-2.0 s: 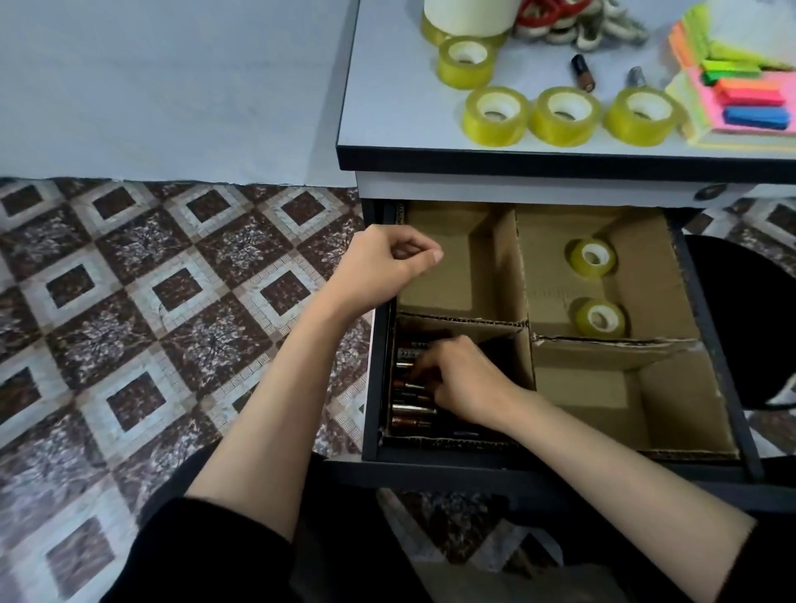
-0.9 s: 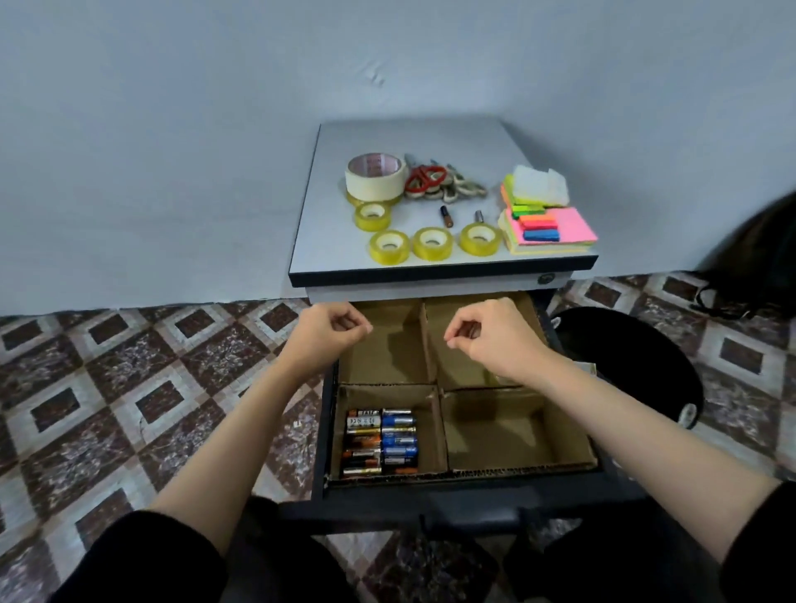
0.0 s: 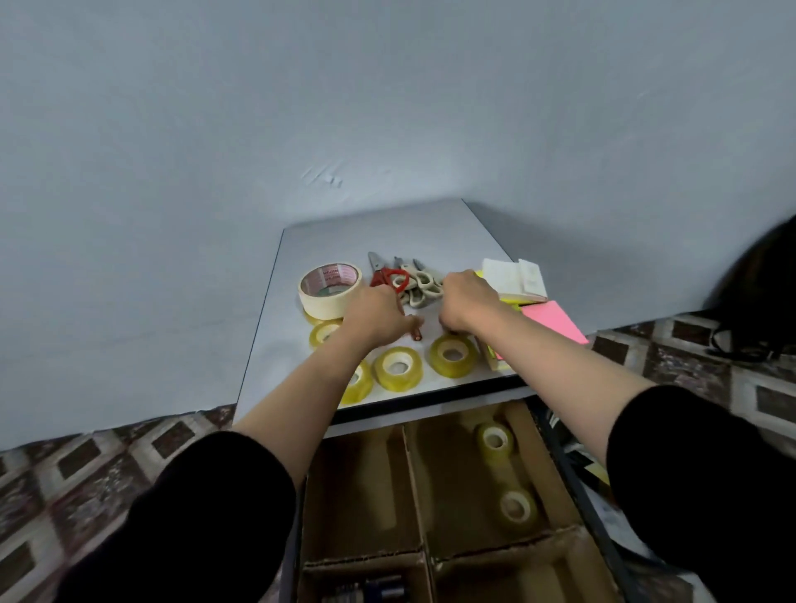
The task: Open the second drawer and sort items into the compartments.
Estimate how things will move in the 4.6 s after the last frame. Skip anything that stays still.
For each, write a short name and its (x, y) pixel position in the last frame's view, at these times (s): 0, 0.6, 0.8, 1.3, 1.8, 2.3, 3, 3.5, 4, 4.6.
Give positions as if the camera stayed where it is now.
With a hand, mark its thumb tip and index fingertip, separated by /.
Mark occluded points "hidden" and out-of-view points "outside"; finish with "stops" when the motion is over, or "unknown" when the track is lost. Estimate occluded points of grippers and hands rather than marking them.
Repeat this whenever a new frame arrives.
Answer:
black and copper battery: (415, 332) (387, 319) (373, 359) hidden hidden hidden hidden hidden hidden hidden
silver and orange battery: (439, 332) (421, 341) (413, 345) (418, 531) (434, 539) (436, 541) (428, 549) hidden hidden hidden
left hand: (421, 317)/(393, 326) (380, 326)/(377, 330) (366, 370)/(363, 377) outside outside outside (327, 476)/(335, 473) (328, 473)/(339, 482) stops
right hand: (451, 303)/(448, 290) (427, 303)/(437, 305) (404, 339)/(412, 343) (406, 528)/(408, 534) (424, 538)/(422, 536) (427, 541)/(423, 540) (428, 571)/(414, 553) outside outside outside

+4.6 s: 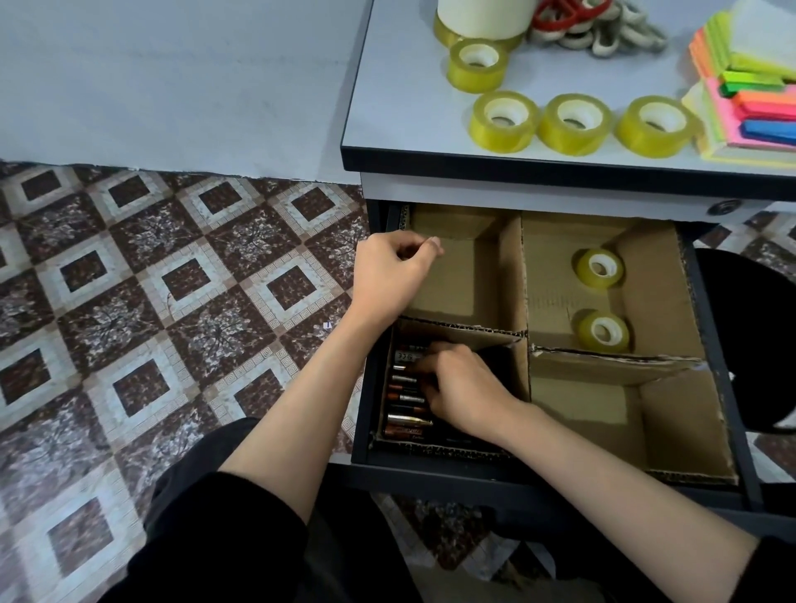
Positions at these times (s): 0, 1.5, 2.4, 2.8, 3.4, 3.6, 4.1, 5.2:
small yellowish tape roll: (504, 122) (505, 121) (486, 145) (497, 263) (528, 265) (536, 266) (554, 266) (545, 265)
small yellowish tape roll: (655, 126) (660, 126) (619, 151) (663, 269) (663, 280) (657, 281) (657, 279) (599, 329)
left hand: (433, 236)/(444, 252) (521, 122)/(502, 78) (521, 156)/(495, 86) (527, 288)/(520, 222) (553, 283)/(567, 254) (548, 266)/(563, 231) (569, 280)/(571, 243) (560, 308)/(553, 250)
right hand: (424, 382)/(406, 367) (686, 141)/(674, 95) (620, 161)/(630, 111) (653, 281)/(668, 243) (672, 273)/(679, 253) (664, 275)/(673, 254) (653, 291)/(666, 245) (628, 328)/(603, 297)

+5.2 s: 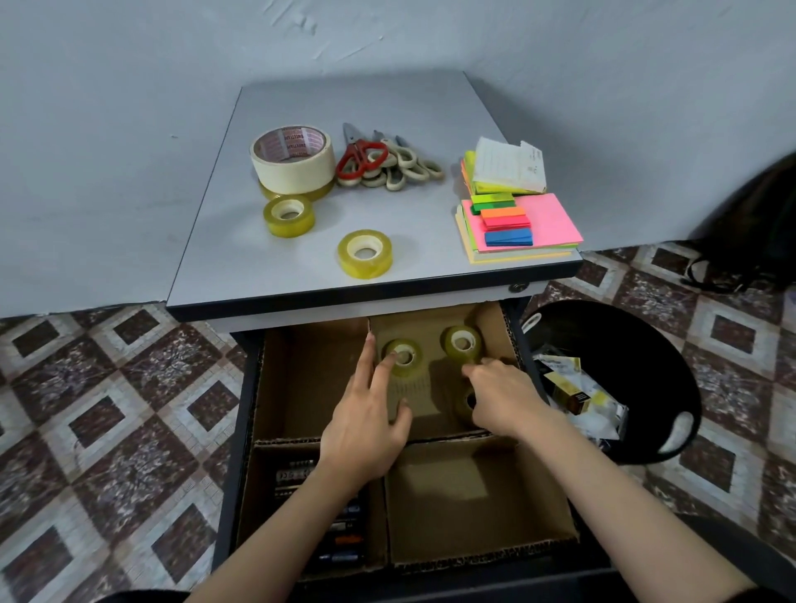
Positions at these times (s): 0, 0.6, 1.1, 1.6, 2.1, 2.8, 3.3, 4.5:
small yellowish tape roll: (289, 215) (289, 215) (289, 215) (290, 216) (290, 242) (397, 366) (408, 355) (409, 354)
small yellowish tape roll: (364, 254) (364, 254) (364, 254) (366, 254) (397, 264) (505, 325) (504, 328) (510, 332)
left hand: (412, 397)/(398, 345) (384, 374)/(372, 335) (270, 244)/(266, 241) (314, 232)/(267, 183) (312, 248)/(272, 205) (421, 386)/(410, 329) (409, 360)/(403, 332) (432, 368)/(417, 328)
right hand: (484, 399)/(463, 373) (467, 387)/(464, 362) (376, 264)/(393, 220) (328, 268)/(377, 217) (368, 280)/(401, 233) (486, 337)/(504, 298) (485, 337)/(503, 305) (488, 345)/(503, 321)

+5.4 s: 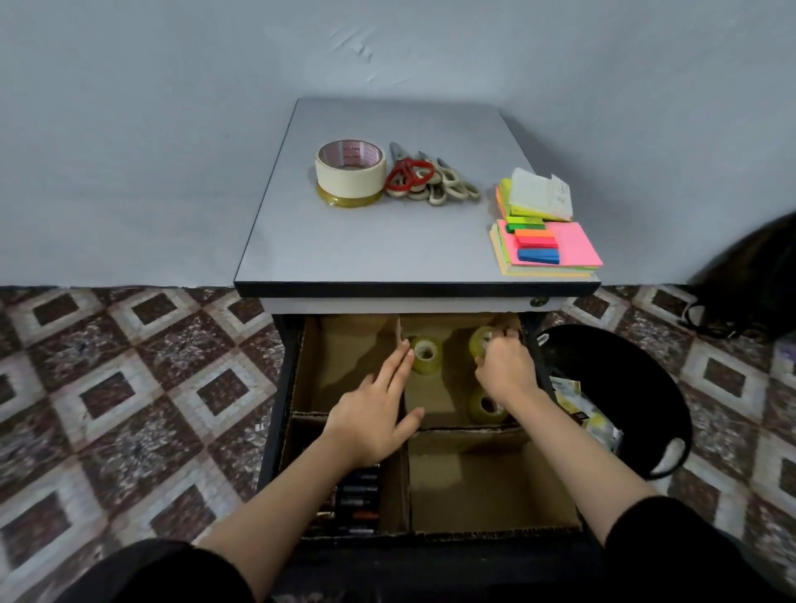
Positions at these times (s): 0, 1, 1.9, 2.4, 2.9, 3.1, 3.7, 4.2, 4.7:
wide cream masking tape roll: (350, 167) (350, 167) (351, 167) (306, 141) (257, 184) (271, 216) (355, 328) (367, 355) (365, 358)
thin yellowish tape ring: (350, 196) (350, 196) (350, 196) (350, 196) (343, 217) (360, 242) (477, 365) (436, 405) (430, 398)
left hand: (429, 403)/(415, 343) (427, 408)/(412, 345) (352, 180)/(345, 159) (300, 154)/(298, 142) (251, 197)/(245, 176) (264, 227)/(259, 210) (344, 361)/(344, 334) (361, 383)/(364, 358) (354, 394)/(360, 370)
right hand: (480, 358)/(490, 344) (487, 371)/(481, 354) (413, 245)/(409, 237) (369, 209)/(367, 203) (346, 233)/(348, 225) (361, 262)/(361, 254) (486, 379)/(483, 373) (444, 408)/(434, 405) (452, 409)/(437, 402)

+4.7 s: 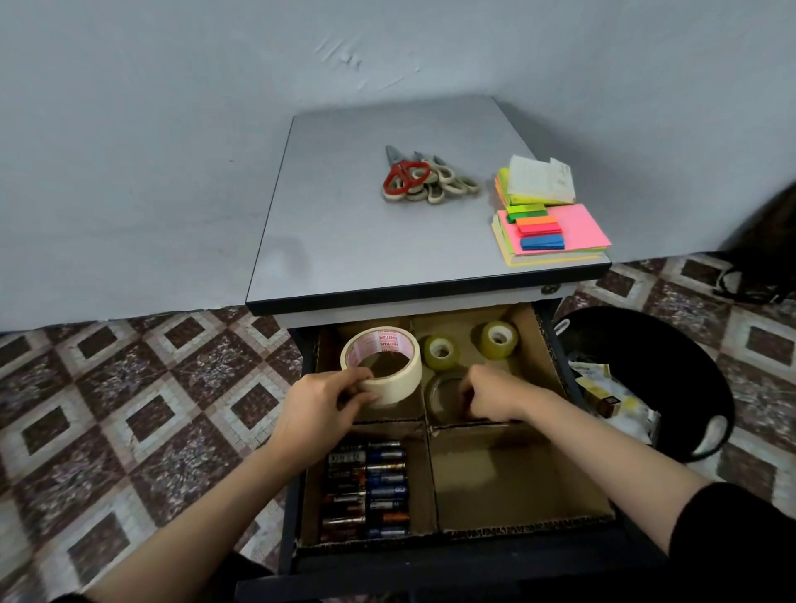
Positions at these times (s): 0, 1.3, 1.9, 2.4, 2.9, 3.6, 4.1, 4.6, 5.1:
wide cream masking tape roll: (381, 363) (467, 374) (468, 387) (471, 389) (469, 389) stops
left hand: (372, 400)/(376, 375) (459, 395)/(469, 386) (466, 412)/(470, 408) (456, 427)/(463, 421) (461, 418)/(465, 414) (460, 411)/(469, 410) (464, 413)/(470, 408) (394, 289)/(398, 279) (362, 243)/(347, 223)
right hand: (473, 405)/(458, 399) (513, 343)/(508, 346) (509, 345)/(506, 343) (508, 344)/(506, 342) (510, 344)/(505, 343) (508, 345)/(505, 343) (507, 344)/(503, 344) (495, 339)/(498, 345) (411, 182)/(437, 177)

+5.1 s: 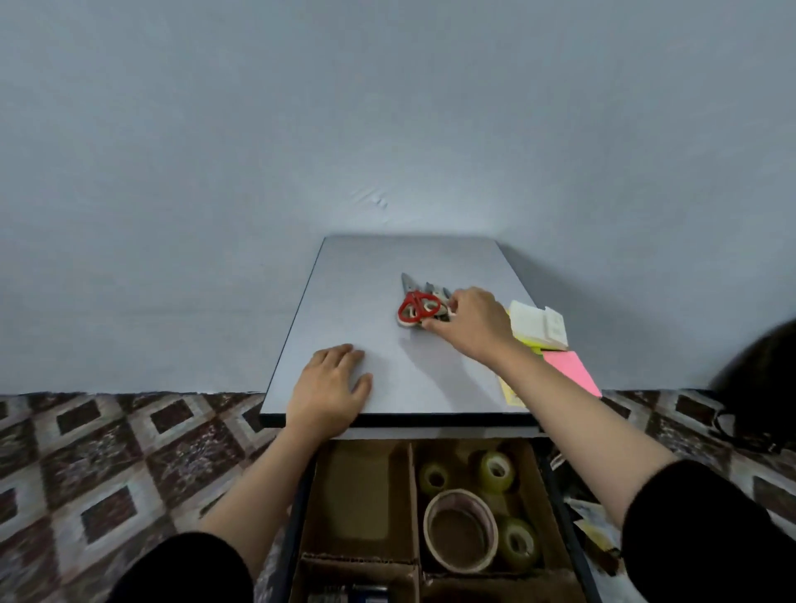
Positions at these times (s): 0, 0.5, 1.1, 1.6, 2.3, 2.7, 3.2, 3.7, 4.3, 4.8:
red-handled scissors: (417, 305) (406, 299) (434, 296) (515, 283) (542, 289) (524, 294) (476, 478) (502, 478) (424, 563) (354, 497)
cream-handled scissors: hidden hidden (414, 317) (421, 303) (432, 302) (439, 302) (378, 568) (392, 528) (387, 551) hidden
left hand: (373, 368)/(360, 345) (367, 376)/(360, 350) (365, 373)/(357, 349) (427, 305)/(402, 295) (463, 309)/(439, 304) (435, 311)/(397, 336) (388, 573)/(363, 538) (395, 534)/(367, 530) (322, 492)/(314, 464) (321, 511)/(316, 466)
right hand: (422, 321)/(444, 318) (391, 315)/(431, 291) (419, 308)/(459, 312) (501, 294)/(536, 306) (526, 306)/(557, 319) (513, 315)/(538, 331) (470, 516)/(488, 497) (497, 523)/(510, 481) outside/(445, 587) (342, 531)/(376, 498)

